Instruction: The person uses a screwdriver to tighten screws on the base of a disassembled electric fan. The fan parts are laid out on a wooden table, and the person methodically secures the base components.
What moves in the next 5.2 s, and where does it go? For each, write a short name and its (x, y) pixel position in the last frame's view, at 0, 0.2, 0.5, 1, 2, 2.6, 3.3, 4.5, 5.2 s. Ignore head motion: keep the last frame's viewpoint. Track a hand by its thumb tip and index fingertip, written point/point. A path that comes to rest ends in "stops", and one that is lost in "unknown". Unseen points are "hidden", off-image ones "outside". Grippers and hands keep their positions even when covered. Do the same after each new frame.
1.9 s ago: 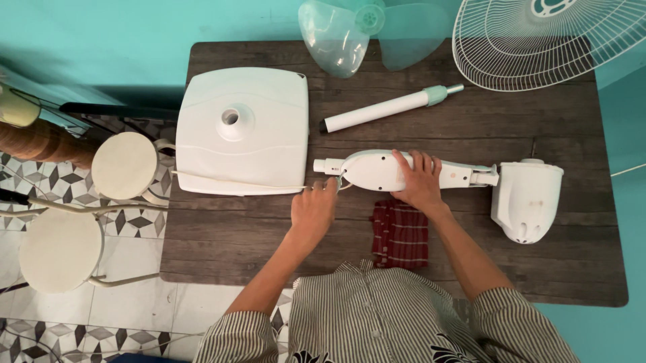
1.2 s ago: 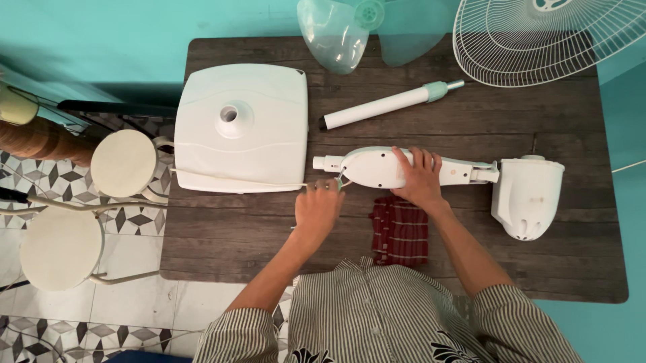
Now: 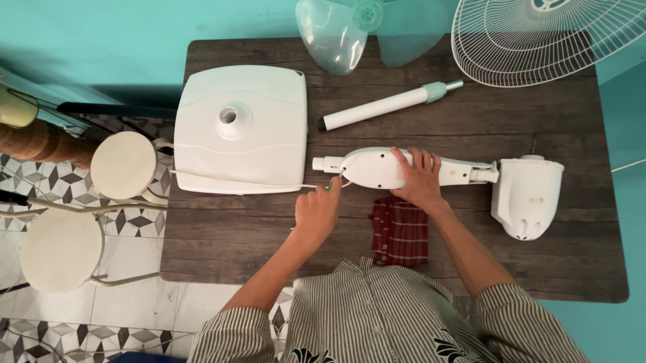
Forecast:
green-handled screwdriver: (331, 187) (332, 185) (335, 185) (336, 185) (335, 185) (334, 185) (334, 186) (322, 192) (324, 224)
left hand: (329, 203)/(332, 182) (328, 200)/(328, 186) (340, 193)/(326, 194) (343, 196)/(328, 184) (339, 197)/(326, 187) (339, 191)/(323, 196) (337, 191)/(323, 199) (317, 203)/(307, 206) (320, 239)/(312, 229)

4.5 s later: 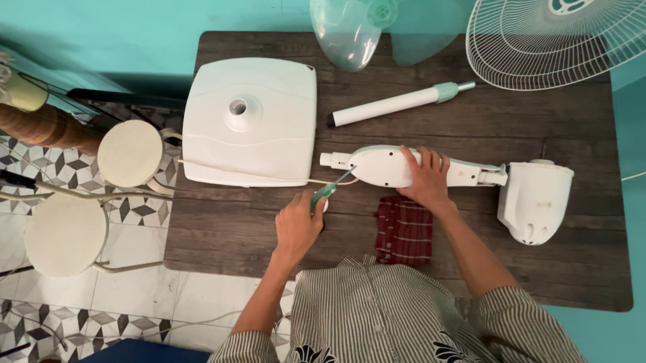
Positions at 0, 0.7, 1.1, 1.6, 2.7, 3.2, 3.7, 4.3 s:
green-handled screwdriver: (329, 189) (325, 222) (325, 215) (332, 218) (337, 216) hidden hidden (375, 222)
white fan column with motor housing: (454, 173) (454, 173) (454, 173) (454, 173) (454, 175) (451, 174) (447, 173) (440, 174)
left hand: (323, 199)/(313, 201) (324, 235)/(316, 226) (325, 231)/(316, 218) (334, 237)/(324, 228) (337, 237)/(325, 233) (349, 200)/(338, 180) (370, 194)/(373, 151) (366, 192)/(374, 149)
right hand: (400, 190)/(403, 149) (400, 190)/(404, 148) (400, 190)/(404, 148) (399, 190)/(403, 148) (399, 191)/(403, 148) (400, 192)/(408, 148) (406, 194)/(406, 151) (433, 196)/(439, 158)

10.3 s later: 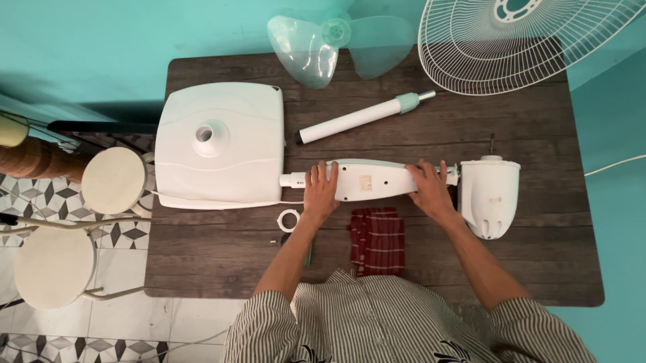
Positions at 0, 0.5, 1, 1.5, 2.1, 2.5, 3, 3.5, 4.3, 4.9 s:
green-handled screwdriver: (310, 245) (310, 245) (310, 245) (310, 245) (306, 234) (318, 248) (383, 217) (399, 202) (408, 192) (409, 193)
left hand: (336, 202)/(334, 162) (336, 199)/(335, 158) (345, 192)/(328, 161) (315, 232)/(303, 225) (315, 240)/(306, 236) (322, 244)/(312, 238) (360, 215)/(356, 205) (367, 206)/(366, 199) (382, 196)/(383, 197) (386, 208)/(380, 188)

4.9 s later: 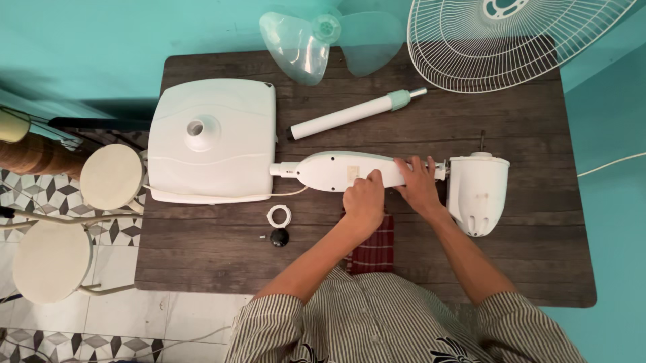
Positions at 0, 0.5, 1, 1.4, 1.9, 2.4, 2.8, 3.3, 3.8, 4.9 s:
left hand: (374, 203)/(368, 184) (371, 204)/(369, 201) (375, 200)/(371, 192) (377, 201)/(373, 181) (378, 202)/(372, 185) (376, 189)/(375, 186) (376, 199)/(371, 182) (378, 193)/(376, 196) (377, 206)/(372, 184) (374, 202)/(374, 190)

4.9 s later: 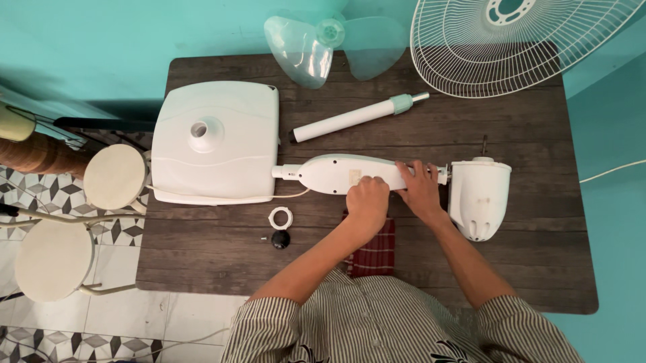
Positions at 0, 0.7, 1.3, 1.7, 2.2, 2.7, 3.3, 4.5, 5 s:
green-handled screwdriver: hidden hidden (372, 185) (371, 190) (371, 193) (373, 195) (373, 199) stops

